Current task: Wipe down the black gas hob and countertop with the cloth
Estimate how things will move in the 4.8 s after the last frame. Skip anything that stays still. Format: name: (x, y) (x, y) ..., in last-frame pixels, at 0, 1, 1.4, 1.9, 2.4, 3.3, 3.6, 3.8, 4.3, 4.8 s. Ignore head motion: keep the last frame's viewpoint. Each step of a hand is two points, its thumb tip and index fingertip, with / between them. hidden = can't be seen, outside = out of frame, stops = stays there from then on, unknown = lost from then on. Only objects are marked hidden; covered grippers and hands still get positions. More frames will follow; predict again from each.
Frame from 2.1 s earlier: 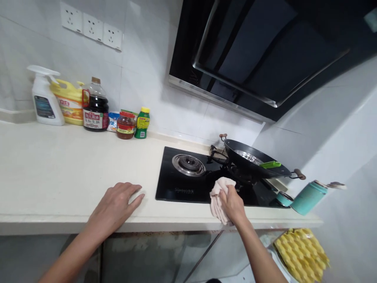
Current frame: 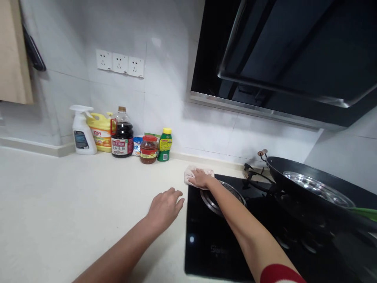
pale pink cleaning cloth: (196, 175) (245, 228) (248, 207) (241, 189) (206, 175) (226, 224) (247, 214) (253, 204) (255, 215) (228, 236)
left hand: (181, 198)/(181, 198) (176, 200)/(177, 201) (181, 204)/(182, 207) (190, 211)/(191, 211) (187, 207)/(187, 207) (178, 201)/(178, 202) (179, 202)/(179, 202) (179, 202)/(179, 203) (181, 203)/(180, 203) (181, 204)/(181, 205)
right hand: (186, 181)/(190, 172) (241, 237)/(238, 222) (249, 211)/(246, 206) (240, 188)/(236, 185) (207, 180)/(208, 176) (227, 229)/(226, 217) (247, 212)/(243, 209) (252, 204)/(253, 201) (243, 209)/(249, 208) (217, 250)/(217, 218)

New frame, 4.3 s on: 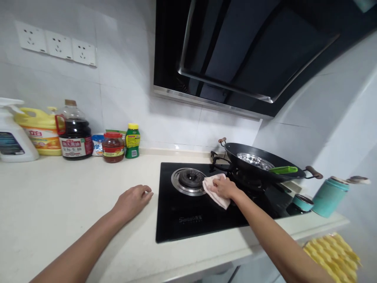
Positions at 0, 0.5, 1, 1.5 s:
pale pink cleaning cloth: (216, 190) (192, 209) (170, 237) (205, 206)
right hand: (206, 188)/(212, 187) (183, 221)/(184, 199) (175, 254)/(166, 234) (210, 195)/(207, 189)

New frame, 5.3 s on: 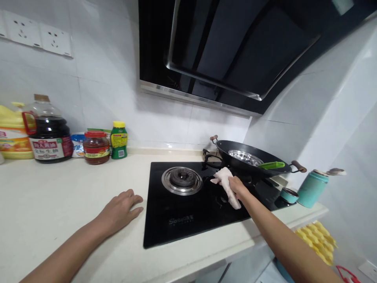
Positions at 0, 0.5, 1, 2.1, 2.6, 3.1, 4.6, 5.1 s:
pale pink cleaning cloth: (227, 185) (215, 179) (208, 184) (201, 190) (200, 169) (162, 168) (167, 228) (176, 214)
left hand: (141, 207)/(142, 203) (140, 207)/(143, 205) (140, 208)/(143, 206) (143, 207)/(145, 203) (156, 217)/(157, 206) (155, 208)/(157, 197) (148, 202)/(149, 202) (159, 215)/(160, 199)
right hand: (219, 182)/(222, 181) (208, 177)/(214, 171) (206, 184)/(210, 176) (199, 192)/(199, 181) (191, 166)/(197, 165) (158, 172)/(160, 164) (173, 239)/(168, 220) (191, 197)/(188, 191)

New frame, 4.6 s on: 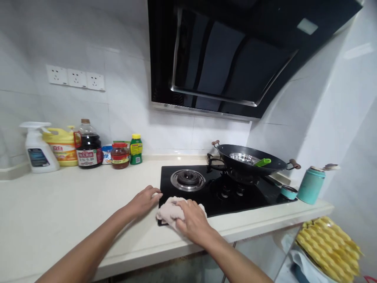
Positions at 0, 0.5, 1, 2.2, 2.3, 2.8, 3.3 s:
pale pink cleaning cloth: (176, 211) (182, 202) (196, 203) (213, 207) (216, 210) (179, 208) (135, 226)
left hand: (160, 193)/(161, 194) (169, 199)/(169, 189) (215, 212)/(206, 194) (229, 216)/(224, 201) (237, 221)/(228, 204) (194, 211)/(190, 198) (152, 221)/(152, 208)
right hand: (180, 220)/(176, 206) (194, 190)/(191, 186) (246, 199)/(244, 197) (245, 202)/(243, 200) (245, 202)/(243, 200) stops

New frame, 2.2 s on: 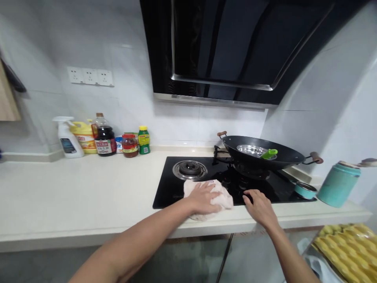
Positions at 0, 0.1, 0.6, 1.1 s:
pale pink cleaning cloth: (209, 197) (210, 201) (173, 195) (133, 207)
left hand: (223, 208)/(221, 193) (229, 213)/(225, 196) (186, 199)/(186, 187) (146, 204)/(149, 193)

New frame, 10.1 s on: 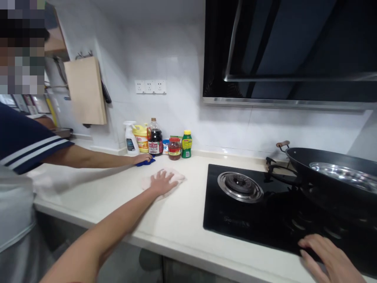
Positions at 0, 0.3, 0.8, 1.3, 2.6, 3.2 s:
pale pink cleaning cloth: (163, 182) (185, 210) (111, 208) (146, 230) (285, 274) (217, 250)
left hand: (178, 181)/(172, 174) (201, 219)/(200, 201) (136, 197)/(130, 188) (158, 236)/(160, 218) outside/(316, 277) (218, 279)/(229, 246)
right hand: (300, 254)/(299, 246) (301, 252)/(299, 244) (302, 252)/(298, 244) (304, 251)/(299, 242) (312, 243)/(302, 244) (307, 243)/(301, 245)

